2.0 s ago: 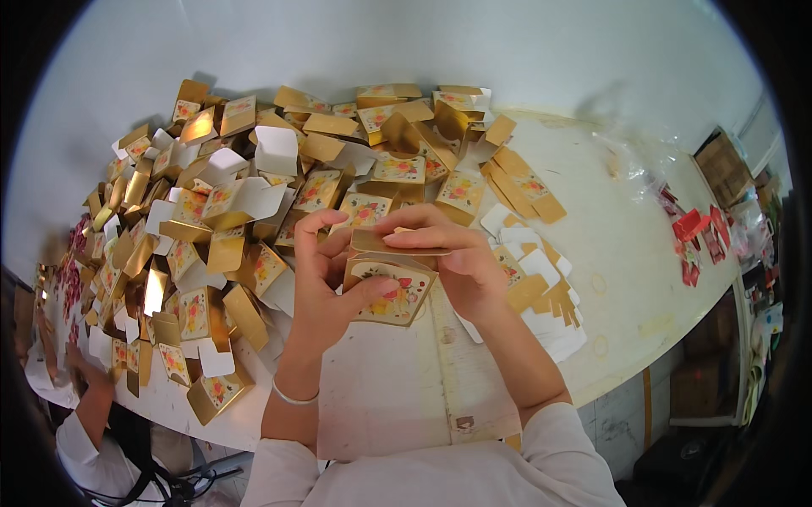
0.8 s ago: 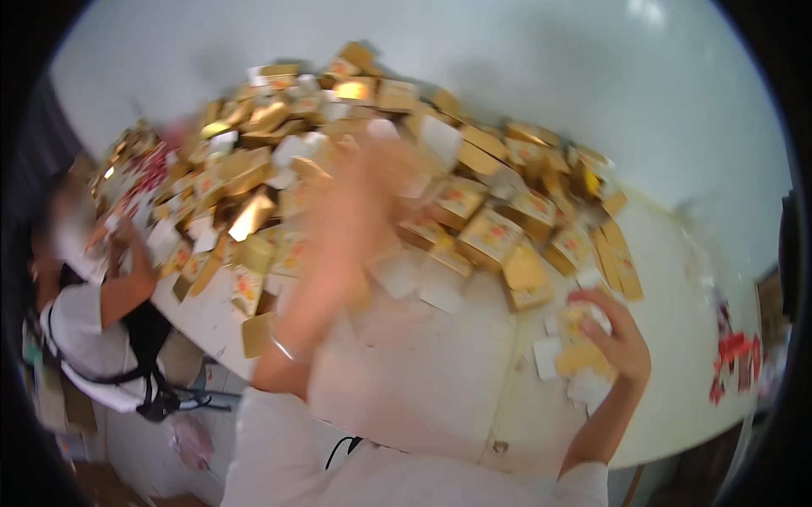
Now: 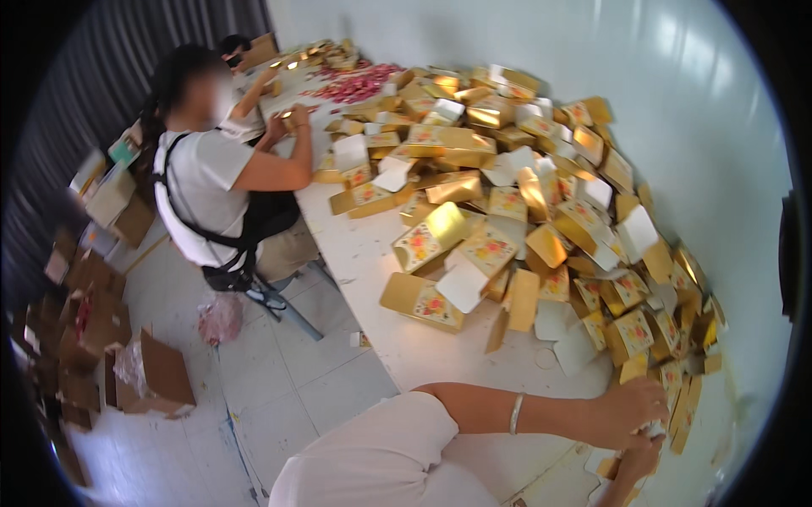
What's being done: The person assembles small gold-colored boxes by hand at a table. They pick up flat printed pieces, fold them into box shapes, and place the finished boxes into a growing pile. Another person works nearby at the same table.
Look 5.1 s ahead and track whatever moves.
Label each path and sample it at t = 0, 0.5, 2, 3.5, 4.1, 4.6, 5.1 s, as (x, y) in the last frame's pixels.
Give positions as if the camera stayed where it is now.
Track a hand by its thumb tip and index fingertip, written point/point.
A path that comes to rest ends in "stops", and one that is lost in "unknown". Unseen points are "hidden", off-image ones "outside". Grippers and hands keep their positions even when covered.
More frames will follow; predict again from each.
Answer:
gold floral paper box: (634, 450) (632, 446) (638, 409) hidden hidden hidden hidden
gold floral paper box: (688, 406) (688, 406) (688, 406) (687, 409) (667, 371) (684, 394) (675, 392)
left hand: (639, 446)/(655, 422) (654, 440)/(655, 449) (636, 423)/(670, 356) (664, 365)/(682, 338) (664, 381)/(672, 366) (653, 431)/(689, 367) (657, 408)/(681, 369)
right hand: (646, 431)/(655, 435) (662, 412)/(660, 418) (658, 407)/(669, 384) (683, 434)/(683, 435) (676, 388)/(689, 386) (696, 389)/(686, 404) (711, 399)/(708, 375)

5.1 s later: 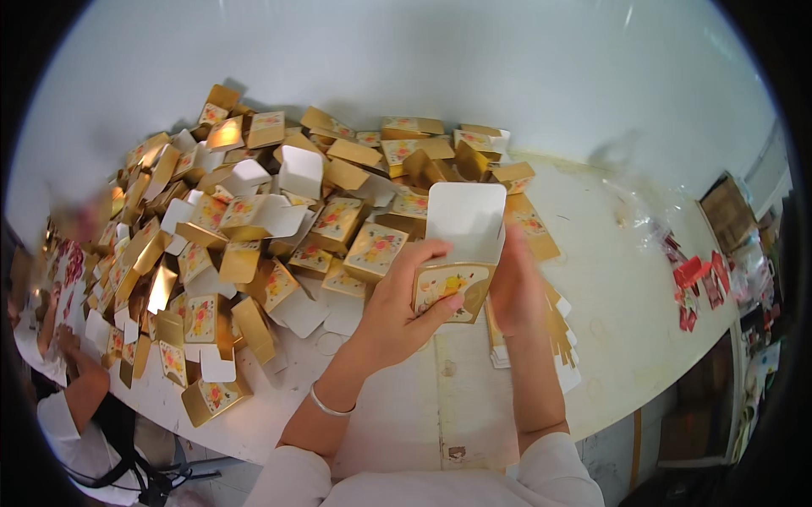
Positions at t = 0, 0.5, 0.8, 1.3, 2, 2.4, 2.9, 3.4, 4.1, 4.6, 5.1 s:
gold floral paper box: (454, 273) (463, 285) (462, 288) (424, 307) hidden hidden hidden hidden hidden hidden hidden
gold floral paper box: (533, 228) (533, 228) (533, 228) (533, 228) (524, 222) (511, 224) (522, 231) (557, 199) (434, 278) (467, 271) (450, 302)
left hand: (455, 300)/(439, 245) (462, 283)/(432, 251) (464, 294)/(433, 242) (439, 291)/(416, 238) (337, 237)/(300, 184) (378, 267)/(365, 230) (370, 266)/(360, 235) (410, 272)/(402, 224) (427, 261)/(420, 250) (465, 311)/(432, 220) (440, 296)/(429, 262)
right hand: (519, 229)/(494, 208) (494, 257)/(476, 235) (501, 251)/(473, 242) (453, 277)/(432, 258) (501, 237)/(520, 224) (511, 248)/(512, 235) (515, 245)/(531, 232) (562, 206)/(565, 207) (443, 257)/(459, 253) (471, 270)/(486, 271) (474, 271)/(464, 229)

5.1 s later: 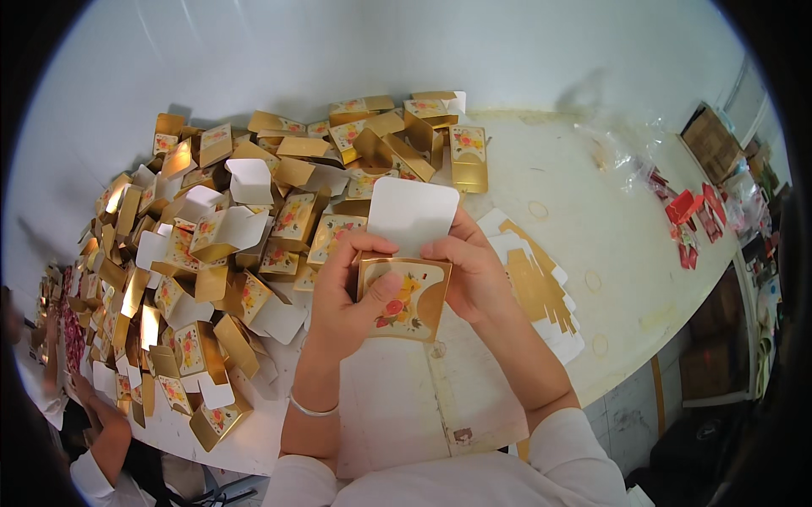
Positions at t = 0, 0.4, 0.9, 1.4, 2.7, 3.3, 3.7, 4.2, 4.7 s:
gold floral paper box: (405, 285) (391, 292) (389, 296) (385, 300) (140, 199) hidden hidden hidden hidden
gold floral paper box: hidden hidden hidden (502, 281) (501, 289) (487, 282) (405, 288) (405, 280) (390, 298)
left hand: (399, 279)/(381, 246) (400, 283)/(356, 222) (402, 293)/(367, 220) (396, 291)/(365, 220) (144, 196)/(96, 188) (452, 347)/(429, 239) (421, 335)/(413, 257) (403, 294)/(384, 256) (397, 294)/(360, 226)
right hand: (432, 245)/(412, 202) (417, 261)/(394, 243) (417, 256)/(394, 237) (416, 255)/(391, 240) (483, 253)/(484, 243) (479, 261)/(493, 269) (472, 268)/(479, 236) (428, 245)/(408, 207) (415, 269)/(398, 248)

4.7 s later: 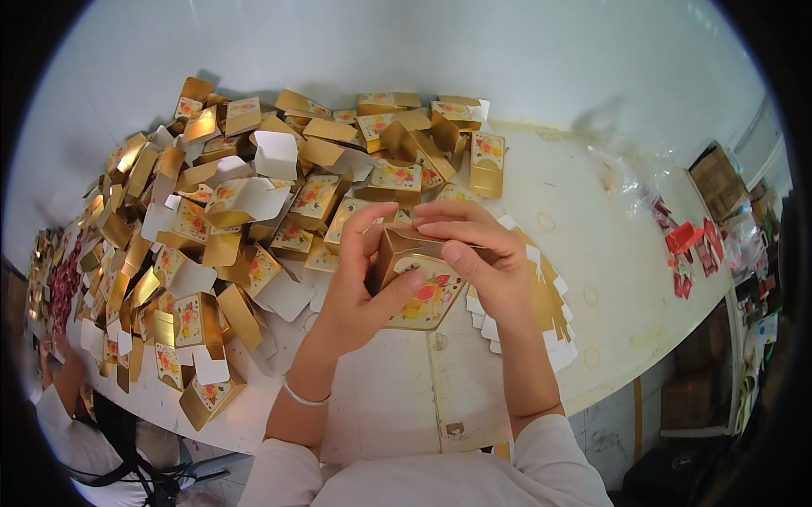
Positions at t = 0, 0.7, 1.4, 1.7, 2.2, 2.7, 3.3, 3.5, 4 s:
gold floral paper box: hidden (515, 281) (491, 284) (505, 290) (439, 265) (414, 282) (402, 285) (403, 288) (385, 287)
left hand: (421, 277)/(393, 209) (401, 263)/(385, 214) (315, 223)/(289, 172) (463, 298)/(444, 221) (450, 316)/(445, 252) (411, 289)/(400, 251) (402, 291)/(361, 213) (400, 293)/(365, 215) (390, 265)/(382, 235)
right hand: (443, 253)/(429, 232) (420, 261)/(403, 239) (482, 260)/(498, 260) (527, 247)/(532, 258) (532, 237)/(510, 212) (445, 248)/(431, 201) (431, 262)/(418, 238) (426, 262)/(413, 239) (413, 270)/(399, 252)

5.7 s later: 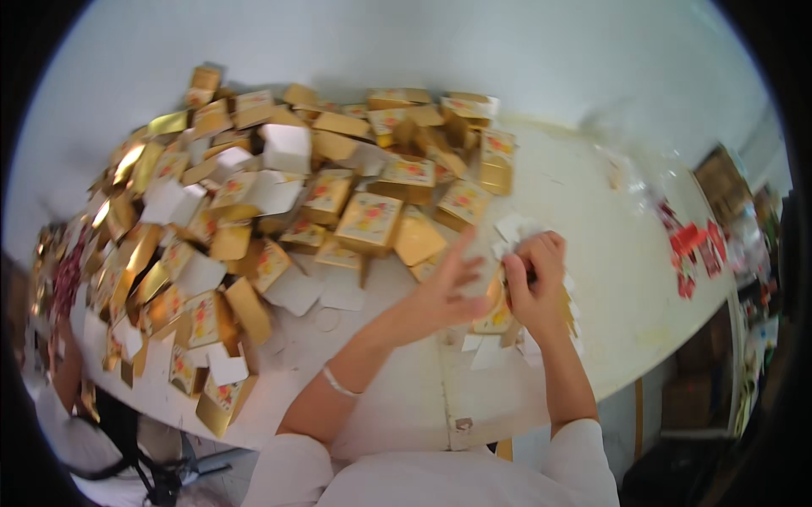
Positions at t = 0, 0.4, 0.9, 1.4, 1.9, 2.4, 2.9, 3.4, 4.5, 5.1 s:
gold floral paper box: (501, 302) (442, 251) (433, 260) (431, 272) (429, 283) (425, 284) (401, 292) hidden hidden hidden
gold floral paper box: hidden hidden hidden hidden hidden hidden (512, 302) (517, 293) (501, 297) (450, 258)
left hand: (487, 304)/(468, 237) (450, 270)/(396, 182) (431, 267)/(401, 225) (431, 274)/(388, 190) (432, 283)/(402, 245) (426, 277)/(397, 203) (406, 261)/(386, 225) (334, 212)/(297, 154) (490, 331)/(488, 262) (461, 285)/(435, 221)
right hand: (504, 255)/(525, 273) (521, 208)/(510, 177) (454, 241)/(442, 202) (475, 221)/(442, 204) (475, 219)/(441, 211) (454, 250)/(429, 239) (520, 236)/(457, 232) (524, 246)/(529, 243) (493, 271)/(508, 288) (502, 217)/(465, 198)

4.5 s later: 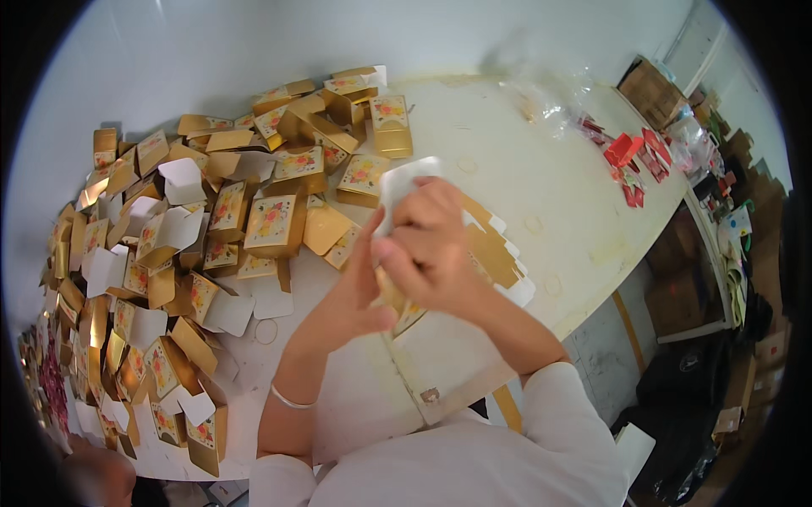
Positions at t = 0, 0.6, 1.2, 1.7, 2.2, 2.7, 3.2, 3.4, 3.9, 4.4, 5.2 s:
gold floral paper box: (406, 260) (332, 237) (335, 259) (342, 272) (322, 277) hidden hidden hidden hidden hidden hidden
gold floral paper box: hidden hidden hidden hidden hidden (456, 277) (460, 277) (463, 283) (375, 254) (387, 246) (358, 248)
left hand: (394, 300)/(384, 228) (351, 261)/(311, 204) (344, 266)/(289, 220) (354, 281)/(291, 198) (325, 261)/(299, 215) (77, 180)/(34, 160) (270, 259)/(267, 241) (311, 268)/(306, 246) (416, 343)/(390, 239) (410, 342)/(367, 226) (365, 276)/(307, 214)
right hand: (388, 235)/(413, 248) (374, 178)/(337, 172) (369, 214)/(329, 222) (352, 229)/(334, 219) (341, 249)/(313, 228) (451, 168)/(435, 167) (439, 252)/(453, 252) (437, 268)/(457, 269) (351, 276)/(380, 283) (336, 308)/(385, 275) (394, 190)/(364, 166)

